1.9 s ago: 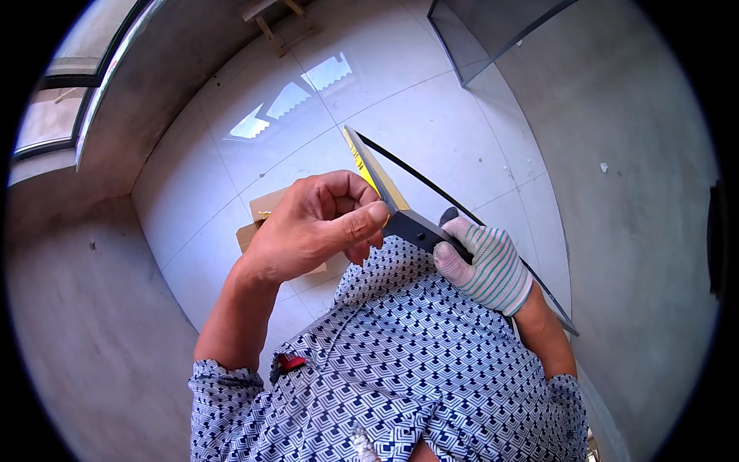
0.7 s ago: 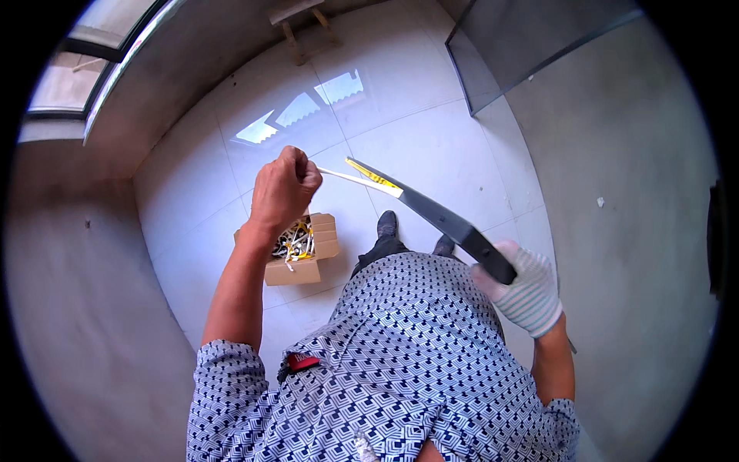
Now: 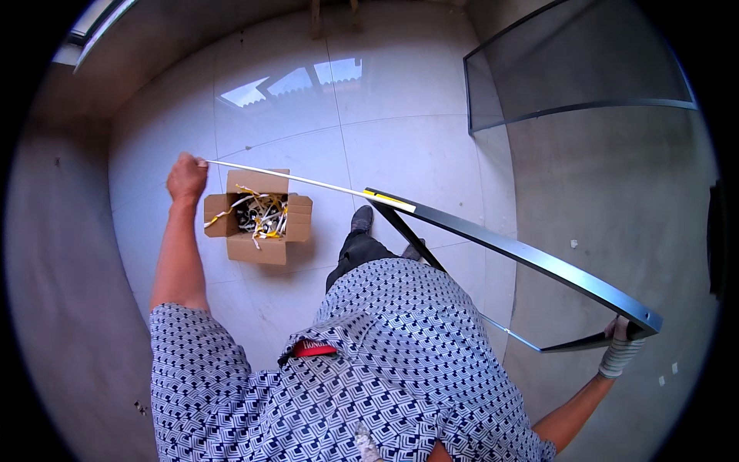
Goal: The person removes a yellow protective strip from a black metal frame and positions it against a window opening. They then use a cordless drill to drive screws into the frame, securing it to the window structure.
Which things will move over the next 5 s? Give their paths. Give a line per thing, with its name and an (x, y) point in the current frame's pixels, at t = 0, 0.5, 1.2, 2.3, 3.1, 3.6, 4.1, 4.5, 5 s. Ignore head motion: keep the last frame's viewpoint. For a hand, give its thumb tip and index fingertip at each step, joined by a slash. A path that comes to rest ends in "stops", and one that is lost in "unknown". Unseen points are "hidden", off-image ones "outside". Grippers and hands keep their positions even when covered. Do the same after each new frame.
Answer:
black metal frame: (502, 260) (513, 260) (504, 237) (490, 229) (527, 242) (553, 255) (547, 215) (526, 158) (590, 135)
yellow protective strip: (318, 184) (238, 205) (223, 211) (242, 203) stops
left hand: (199, 159)/(191, 164) (127, 220)/(121, 228) (183, 238)/(183, 240) (198, 246)/(198, 248) (376, 163)/(370, 161) (424, 46)/(403, 24) (409, 9)/(386, 54) (519, 103)/(470, 136) (589, 145)/(567, 145)
right hand: (623, 312)/(623, 320) (641, 305)/(637, 316) (612, 274)/(613, 278) (564, 289)/(566, 290) (564, 275)/(565, 278) unknown

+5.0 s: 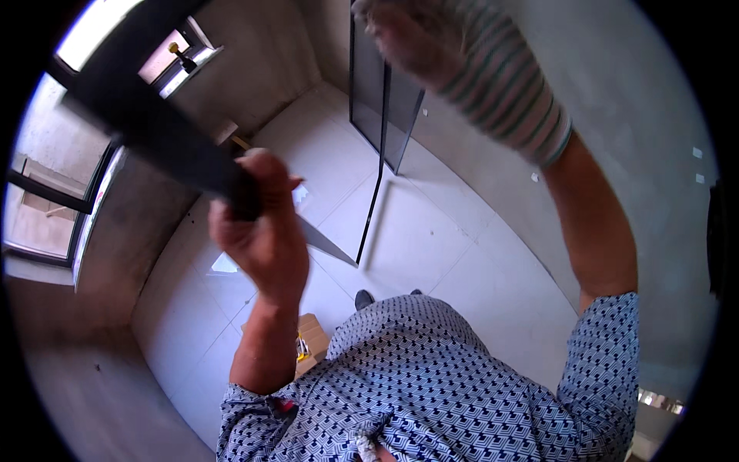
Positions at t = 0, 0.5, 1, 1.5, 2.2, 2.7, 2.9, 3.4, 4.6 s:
black metal frame: (277, 156) (365, 57) (388, 37) (411, 51) (424, 56) (426, 59) (423, 60) (426, 64) (423, 48)
yellow protective strip: hidden outside outside outside outside outside outside (420, 1) outside
left hand: (265, 169)/(280, 174) (442, 147)/(412, 112) (468, 29)/outside (552, 69)/(538, 22) (573, 74)/(549, 32) (569, 73)/(554, 33) (553, 65)/(543, 27) (562, 83)/(552, 61) (515, 52)/(498, 33)
right hand: (385, 37)/(369, 25) outside/(384, 26) (574, 29)/(453, 58) (592, 65)/(488, 81) (599, 72)/(498, 93) (599, 75)/(502, 87) (597, 74)/(501, 79) (590, 80)/(488, 70) (603, 66)/(505, 74)

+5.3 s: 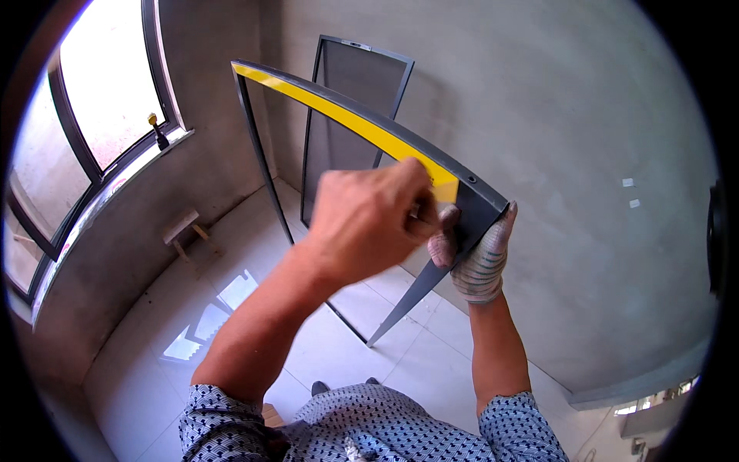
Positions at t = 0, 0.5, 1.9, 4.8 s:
yellow protective strip: (358, 124) (368, 109) (226, 107) (219, 447)
left hand: (416, 203)/(413, 197) (363, 184)/(355, 179) (122, 185)/(119, 188) (215, 440)/(220, 443)
right hand: (519, 202)/(447, 219) (527, 209)/(467, 189) (484, 154)/(504, 151) unknown

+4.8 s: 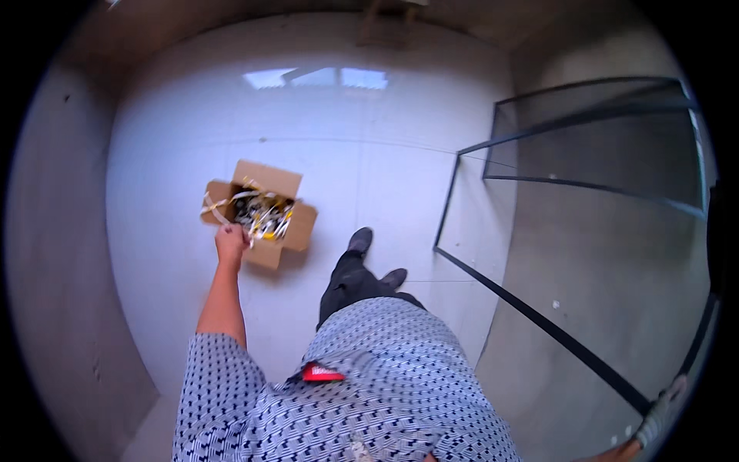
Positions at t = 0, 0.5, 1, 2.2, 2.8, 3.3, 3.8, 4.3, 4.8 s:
black metal frame: hidden (615, 218) (629, 190) (536, 90) (538, 87) (499, 149) (599, 337) (564, 338) (541, 349)
yellow protective strip: (225, 208) (228, 235) (228, 235) (228, 235) (228, 235) (228, 235) (228, 235) (228, 235) hidden
left hand: (240, 223)/(242, 229) (474, 253)/(471, 233) (534, 322)/(549, 281) (482, 127)/(470, 147) unknown

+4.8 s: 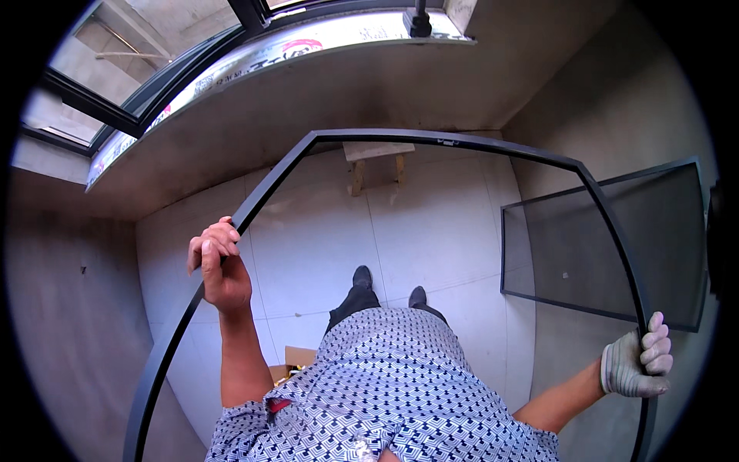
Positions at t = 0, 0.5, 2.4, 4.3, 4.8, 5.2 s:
black metal frame: (416, 266) (412, 257) hidden outside outside outside
left hand: (207, 241)/(221, 255) (202, 191)/(216, 211) (468, 82)/(459, 92) outside outside outside
right hand: (673, 379)/(650, 366) (691, 348)/(667, 349) unknown

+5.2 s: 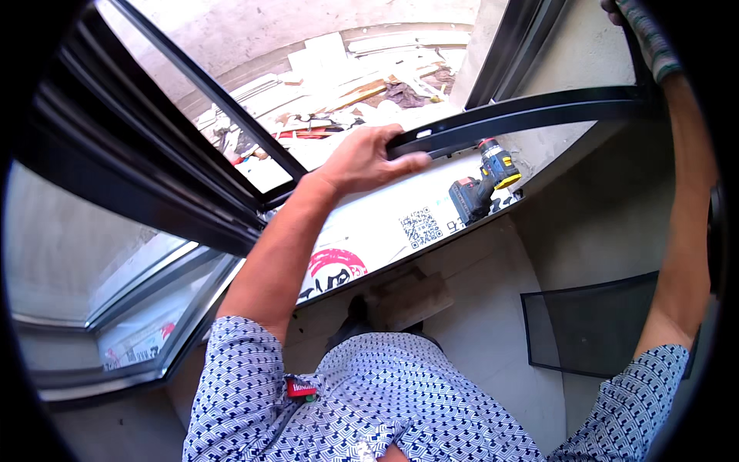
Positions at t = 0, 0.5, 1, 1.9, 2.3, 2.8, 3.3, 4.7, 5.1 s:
black metal frame: (421, 52) (364, 43) (360, 59) (343, 40) (343, 63) (337, 84) (343, 61) (349, 90) (332, 98)
left hand: (424, 164)/(403, 153) (361, 113)/(343, 109) (341, 110)/(320, 114) (341, 116)/(323, 116) (350, 119)/(329, 118) (349, 138)/(324, 141) (353, 151)/(330, 152) (356, 158)/(335, 160) (350, 157)/(332, 161)

